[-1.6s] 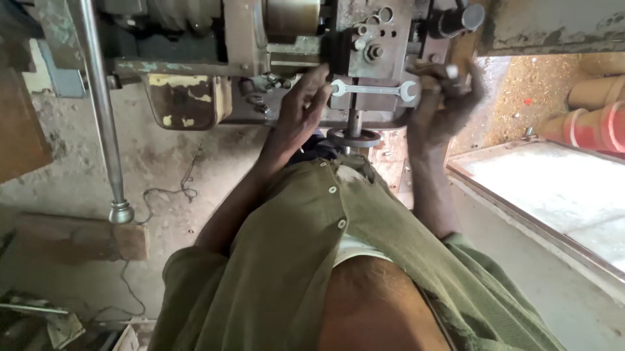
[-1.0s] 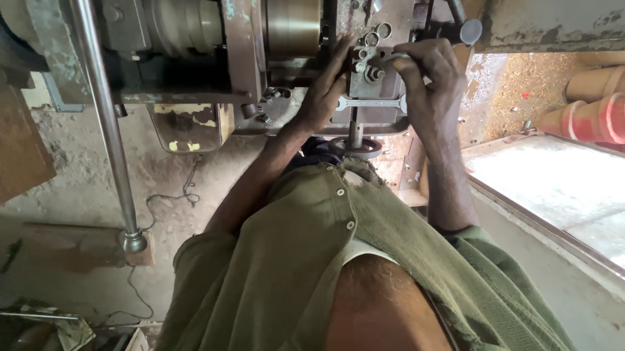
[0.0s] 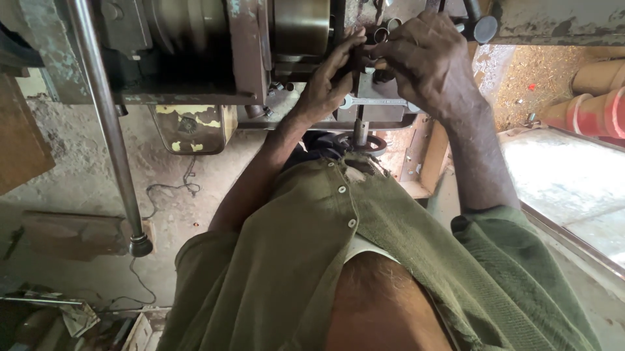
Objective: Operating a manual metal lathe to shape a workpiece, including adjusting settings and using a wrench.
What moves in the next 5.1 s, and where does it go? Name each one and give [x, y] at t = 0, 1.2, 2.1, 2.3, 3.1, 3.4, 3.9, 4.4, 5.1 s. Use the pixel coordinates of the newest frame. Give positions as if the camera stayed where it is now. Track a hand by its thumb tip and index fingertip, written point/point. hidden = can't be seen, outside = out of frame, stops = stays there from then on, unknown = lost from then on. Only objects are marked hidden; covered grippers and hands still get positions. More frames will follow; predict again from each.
L-shaped hex key: hidden [414, 58] [410, 46] [409, 46] [398, 50] [396, 48] [393, 55] [401, 74] [402, 91]
left hand: [354, 75]/[362, 38] [356, 95]/[354, 56] [356, 105]/[357, 63] stops
right hand: [378, 60]/[382, 55] [525, 43]/[561, 14] [533, 18]/outside [538, 17]/outside [433, 1]/[394, 13] outside/[387, 5] [415, 0]/[393, 16] [431, 44]/[410, 49] [396, 106]/[426, 90]

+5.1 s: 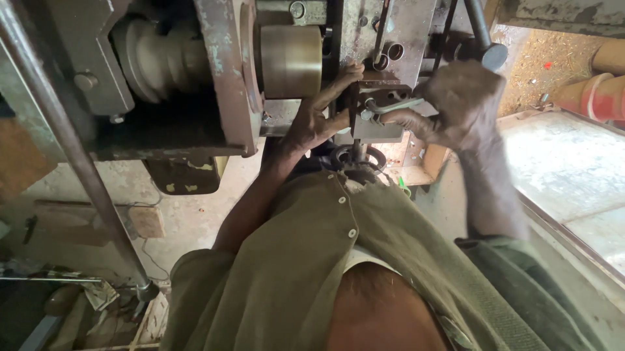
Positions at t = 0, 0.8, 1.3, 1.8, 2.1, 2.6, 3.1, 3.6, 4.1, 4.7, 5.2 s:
L-shaped hex key: [402, 105] [409, 111] [408, 106] [408, 105] [411, 108] [418, 91] [412, 108] [412, 102] [414, 104] [416, 104] [421, 100]
left hand: [357, 119]/[357, 75] [352, 116]/[361, 77] [356, 109]/[361, 79] [355, 112]/[361, 69] [358, 110]/[365, 73] [354, 110]/[363, 75] [357, 111]/[366, 78] [354, 112]/[364, 75] [360, 111]/[366, 80] [361, 111]/[366, 80] [361, 103]/[370, 68]
right hand: [396, 123]/[429, 103] [393, 123]/[431, 99] [386, 119]/[428, 94] [386, 118]/[428, 92] [394, 119]/[431, 94] [461, 123]/[456, 84] [442, 76]/[439, 89] [448, 71]/[438, 88] [455, 76]/[445, 89] [455, 74]/[446, 86] [470, 67]/[451, 85]

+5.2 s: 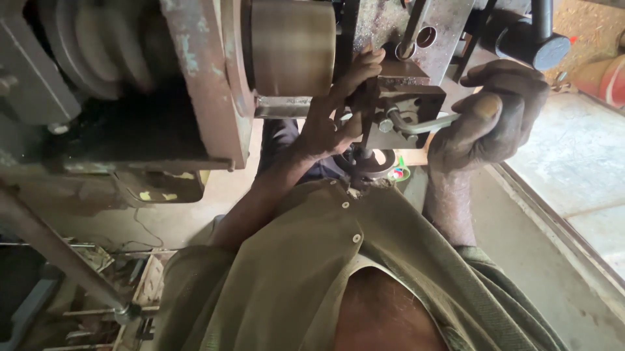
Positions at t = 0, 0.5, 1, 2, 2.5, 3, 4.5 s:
L-shaped hex key: [430, 126] [425, 82] hidden hidden hidden hidden hidden
left hand: [361, 107]/[375, 68] [362, 101]/[370, 54] [313, 144]/[314, 123] [266, 148]/[255, 133] [249, 140]/[235, 123] [208, 178]/[198, 168] [325, 123]/[320, 113]
right hand: [496, 101]/[469, 108] [435, 112]/[465, 79] [422, 58]/[456, 62] unknown

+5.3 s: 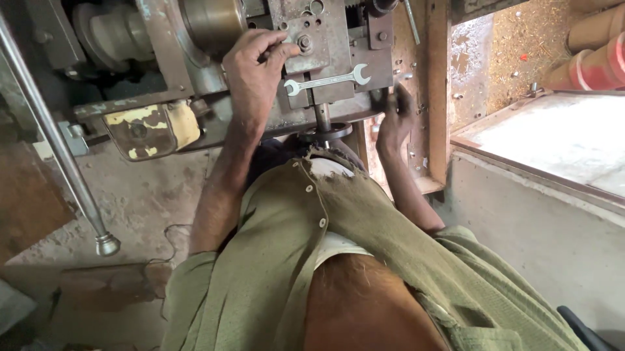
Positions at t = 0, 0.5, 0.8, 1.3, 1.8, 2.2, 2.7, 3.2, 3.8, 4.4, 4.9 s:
silver open-ended wrench: [327, 81] [327, 81] [326, 89] [328, 107] [200, 125] [76, 118] [27, 118] [16, 126] outside [7, 119] [36, 118]
L-shaped hex key: hidden [379, 66] [373, 70] [364, 77] stops
hex-head clamping bolt: [253, 45] [253, 45] [253, 45] [253, 45] [253, 45] [201, 51] [182, 53] [172, 58] [166, 55] [160, 56] [146, 57]
left hand: [296, 45]/[285, 32] [304, 32]/[296, 18] [300, 29]/[294, 21] [277, 44]/[266, 17] [285, 54]/[282, 16] [280, 61]/[269, 19] [274, 64]/[263, 20] [274, 61]/[263, 21] [268, 63]/[261, 21] [268, 57]/[260, 22] [270, 63]/[262, 22]
right hand: [393, 97]/[398, 86] [391, 67]/[391, 58] [346, 82]/[352, 67] [374, 93]/[373, 92] [321, 111]/[318, 114] [307, 108]/[304, 111] [301, 106]/[295, 109] [291, 109]/[283, 113] [291, 106]/[281, 112] [283, 108]/[274, 116] [255, 107]/[260, 133]

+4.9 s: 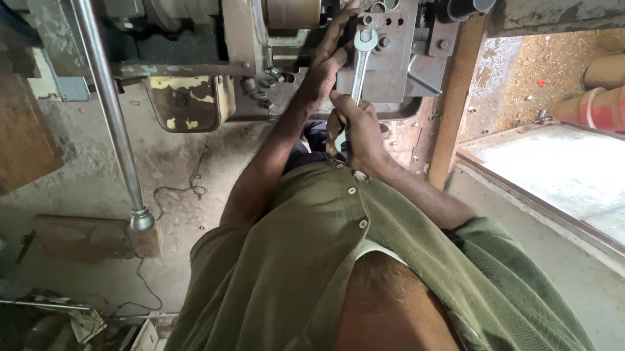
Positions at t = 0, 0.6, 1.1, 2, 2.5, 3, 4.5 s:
silver open-ended wrench: [356, 90] [347, 90] [342, 87] [386, 84] [386, 83] [380, 85] [383, 108]
hex-head clamping bolt: [366, 36] [368, 42] [368, 41] [363, 38] [365, 42] [367, 34] [350, 28]
left hand: [350, 51]/[355, 7] [358, 52]/[359, 13] [354, 51]/[357, 12] [348, 50]/[354, 10] [350, 51]/[355, 11] [355, 43]/[355, 6] [129, 173]/[93, 160]
right hand: [339, 93]/[339, 120] [322, 94]/[327, 116] [313, 91]/[312, 119] [388, 82]/[385, 115] [377, 86]/[386, 116] [364, 117]/[379, 90] [375, 116]/[371, 111]

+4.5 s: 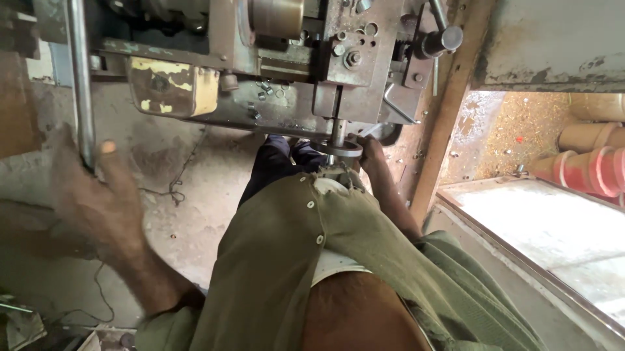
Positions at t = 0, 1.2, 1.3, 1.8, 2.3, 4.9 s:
long steel lever with end knob: [82, 93] [80, 92] [84, 90] [92, 84] [99, 84] [113, 78]
steel feed lever with round hub: [450, 38] [450, 38] [450, 38] [450, 38] [450, 38] [461, 28]
left hand: [94, 153]/[60, 137] [100, 138]/[112, 129] [103, 136]/[114, 129] [113, 134]/[121, 131] [122, 139]/[127, 136] [136, 127]/[129, 129]
right hand: [360, 137]/[356, 132] [420, 122]/[421, 119] [403, 129]/[403, 126] [473, 87]/[473, 84] outside [582, 15]/[600, 17]

